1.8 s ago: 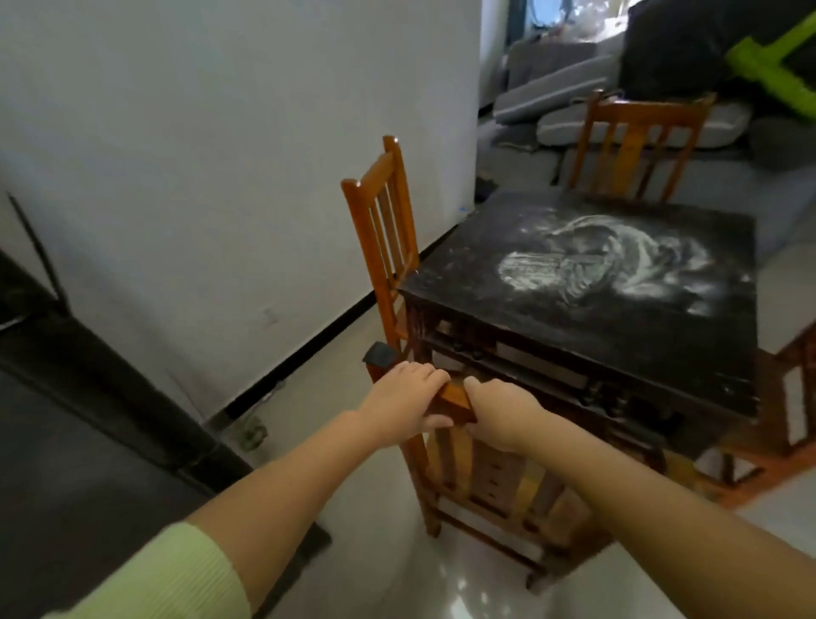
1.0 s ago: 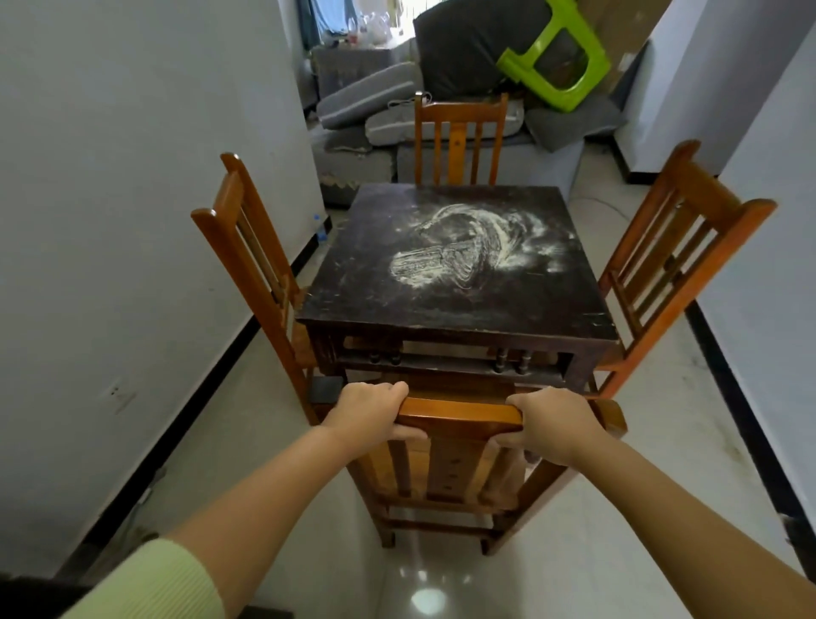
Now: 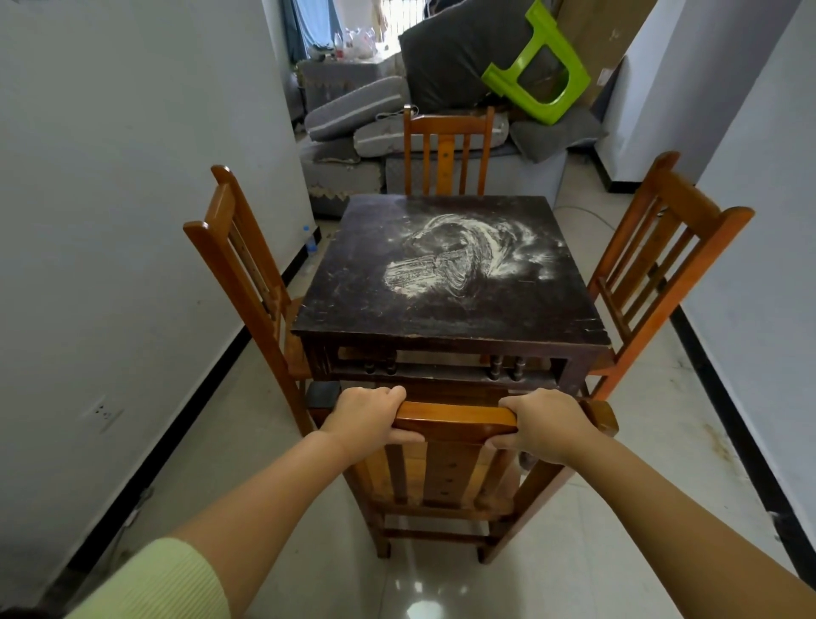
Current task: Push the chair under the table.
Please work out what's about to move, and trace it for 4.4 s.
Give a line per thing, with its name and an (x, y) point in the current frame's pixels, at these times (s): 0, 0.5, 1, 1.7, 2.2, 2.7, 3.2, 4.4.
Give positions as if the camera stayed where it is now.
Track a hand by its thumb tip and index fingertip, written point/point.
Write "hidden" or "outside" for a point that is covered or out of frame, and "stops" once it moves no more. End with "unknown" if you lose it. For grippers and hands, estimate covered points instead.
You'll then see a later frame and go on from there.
wooden chair with a black-capped post: (446, 477) (444, 475) (446, 475) (373, 422) stops
wooden slat-back chair: (261, 300) (261, 300) (261, 300) (261, 300) (261, 300) (261, 300) (261, 300) (270, 283)
left hand: (426, 430)/(398, 400) (422, 430)/(395, 400) (426, 428)/(397, 402) (340, 341)/(325, 339) (297, 316)/(288, 320) (306, 263)/(303, 265) (238, 202)/(240, 205) (219, 202)/(233, 202)
right hand: (480, 434)/(499, 425) (476, 437)/(494, 426) (479, 435)/(497, 424) (376, 344)/(387, 338) (338, 314)/(350, 317) (321, 279)/(333, 282) (241, 224)/(251, 230) (222, 228)/(227, 227)

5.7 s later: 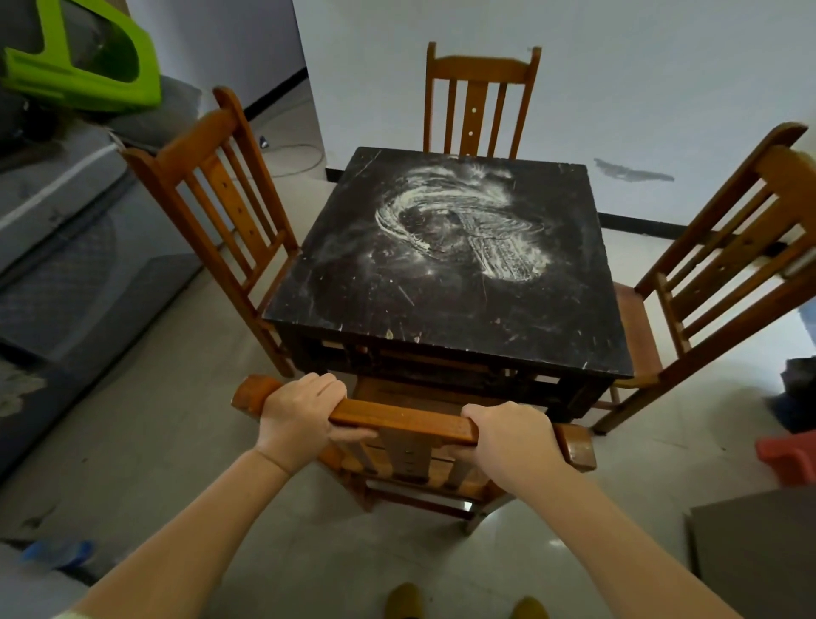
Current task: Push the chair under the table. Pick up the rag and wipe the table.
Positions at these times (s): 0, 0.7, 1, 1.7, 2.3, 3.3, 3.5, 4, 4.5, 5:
wooden slat-back chair: (411, 449) (408, 450) (411, 449) (498, 366) stops
left hand: (376, 419)/(336, 406) (375, 416)/(335, 407) (378, 417)/(338, 408) (489, 330)/(468, 326) outside/(800, 412) outside outside outside outside outside
right hand: (438, 437)/(462, 427) (435, 436)/(457, 424) (440, 435)/(462, 423) (522, 338)/(535, 334) outside outside outside outside outside outside

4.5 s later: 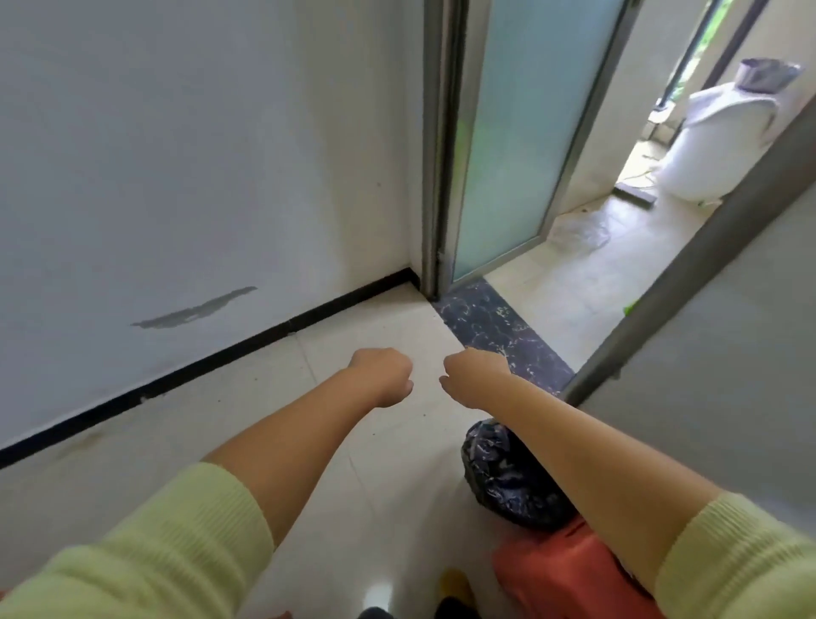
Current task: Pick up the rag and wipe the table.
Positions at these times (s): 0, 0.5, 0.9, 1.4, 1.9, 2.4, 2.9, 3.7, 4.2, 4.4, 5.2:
green rag with white edging: hidden outside outside outside outside (764, 610) (613, 617) (179, 540) outside outside outside
left hand: (410, 374)/(395, 380) (627, 436)/(614, 428) (662, 550)/(667, 551) (659, 582)/(681, 566) (691, 570)/(706, 561) (712, 539)/(715, 537) (587, 536)/(616, 561) (248, 501)/(267, 512) outside/(5, 559) outside outside
right hand: (446, 369)/(456, 373) (652, 496)/(650, 502) outside (686, 617)/outside outside outside/(794, 618) outside (139, 528)/(165, 562) outside outside outside

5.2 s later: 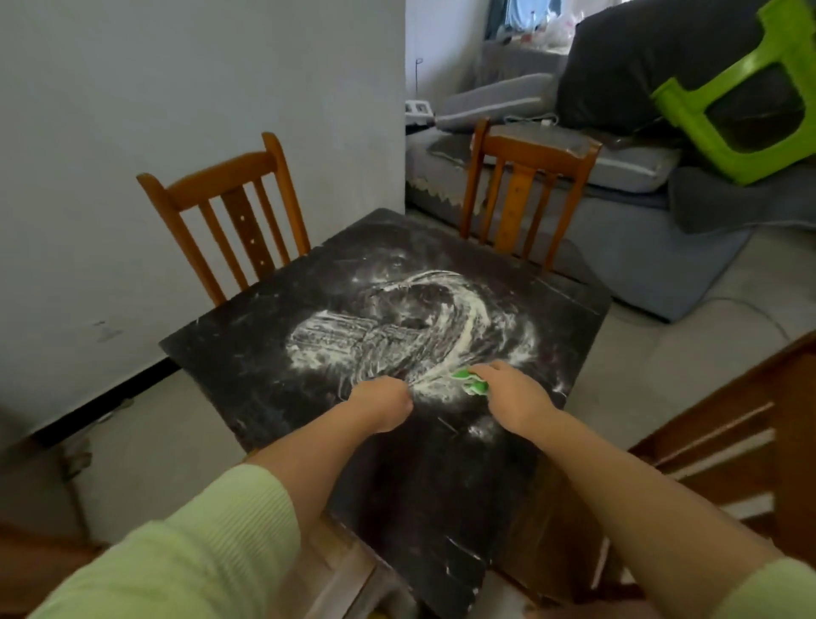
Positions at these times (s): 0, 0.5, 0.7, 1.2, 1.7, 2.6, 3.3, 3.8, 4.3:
green rag with white edging: (471, 380) (499, 298) (505, 267) (463, 325) (489, 300) (469, 350) (494, 352) (562, 281) (516, 392)
left hand: (407, 394)/(398, 401) (450, 327)/(445, 323) (449, 310)/(442, 308) (446, 311)/(439, 300) (450, 316)/(440, 307) (451, 318)/(439, 308) (448, 323)/(438, 310) stops
right hand: (497, 390)/(469, 364) (516, 307)/(498, 290) (525, 277)/(510, 261) (483, 344)/(459, 320) (500, 299)/(483, 292) (494, 356)/(470, 339) (512, 370)/(494, 346) (581, 293)/(566, 283) (523, 424)/(511, 391)

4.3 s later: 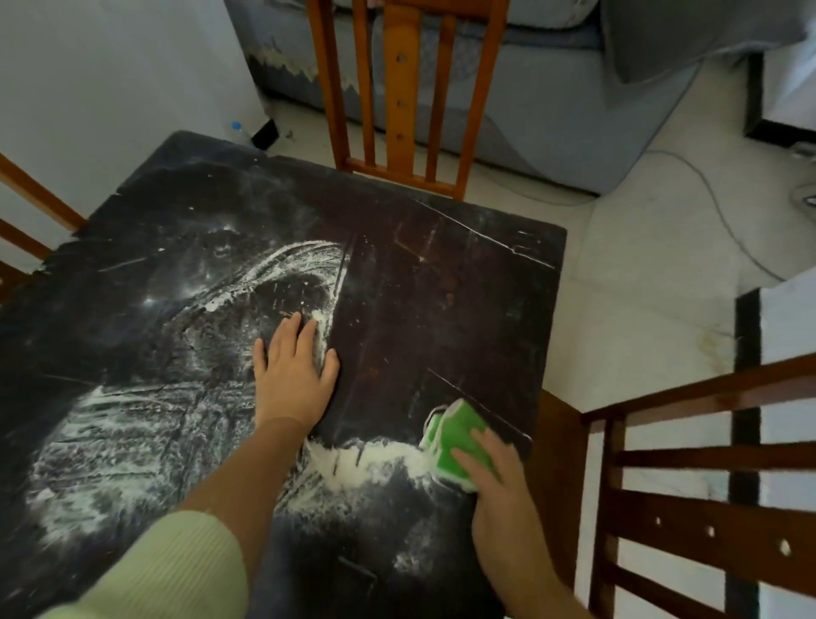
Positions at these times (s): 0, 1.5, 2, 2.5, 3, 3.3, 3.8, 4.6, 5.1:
green rag with white edging: (456, 443) (323, 431) (332, 234) (285, 347) (325, 393) (335, 251) (260, 315) (292, 170) (235, 418)
left hand: (330, 348)/(311, 320) (262, 322)/(246, 300) (257, 318)/(245, 297) (224, 312)/(221, 296) (232, 317)/(214, 295) (230, 316)/(214, 295) (214, 311)/(190, 288) (186, 316)/(184, 296) (149, 317)/(153, 292)
right hand: (475, 493)/(449, 450) (355, 443)/(300, 437) (370, 249)/(332, 235) (313, 341)/(265, 346) (351, 413)/(314, 411) (366, 255)/(338, 240) (299, 321)/(254, 322) (314, 182)/(290, 168) (202, 355)/(196, 379)

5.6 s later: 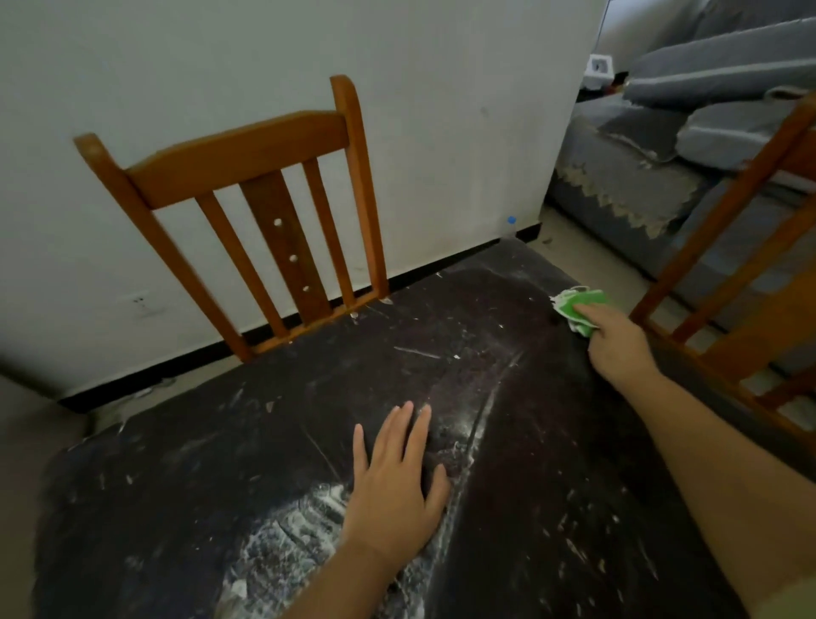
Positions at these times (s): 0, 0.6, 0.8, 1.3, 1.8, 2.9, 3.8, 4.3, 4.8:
green rag with white edging: (580, 309) outside (455, 502) (422, 335) (361, 597) outside outside (268, 354) outside
left hand: (440, 462)/(422, 395) (376, 448)/(368, 394) (357, 442)/(350, 401) (363, 445)/(346, 394) (261, 450)/(259, 417) (179, 561)/(184, 493) outside/(131, 539) outside/(183, 594) outside
right hand: (602, 334)/(579, 308) outside (485, 516)/(471, 480) (456, 357)/(414, 337) (384, 602)/(366, 574) outside outside (286, 363)/(263, 340) outside

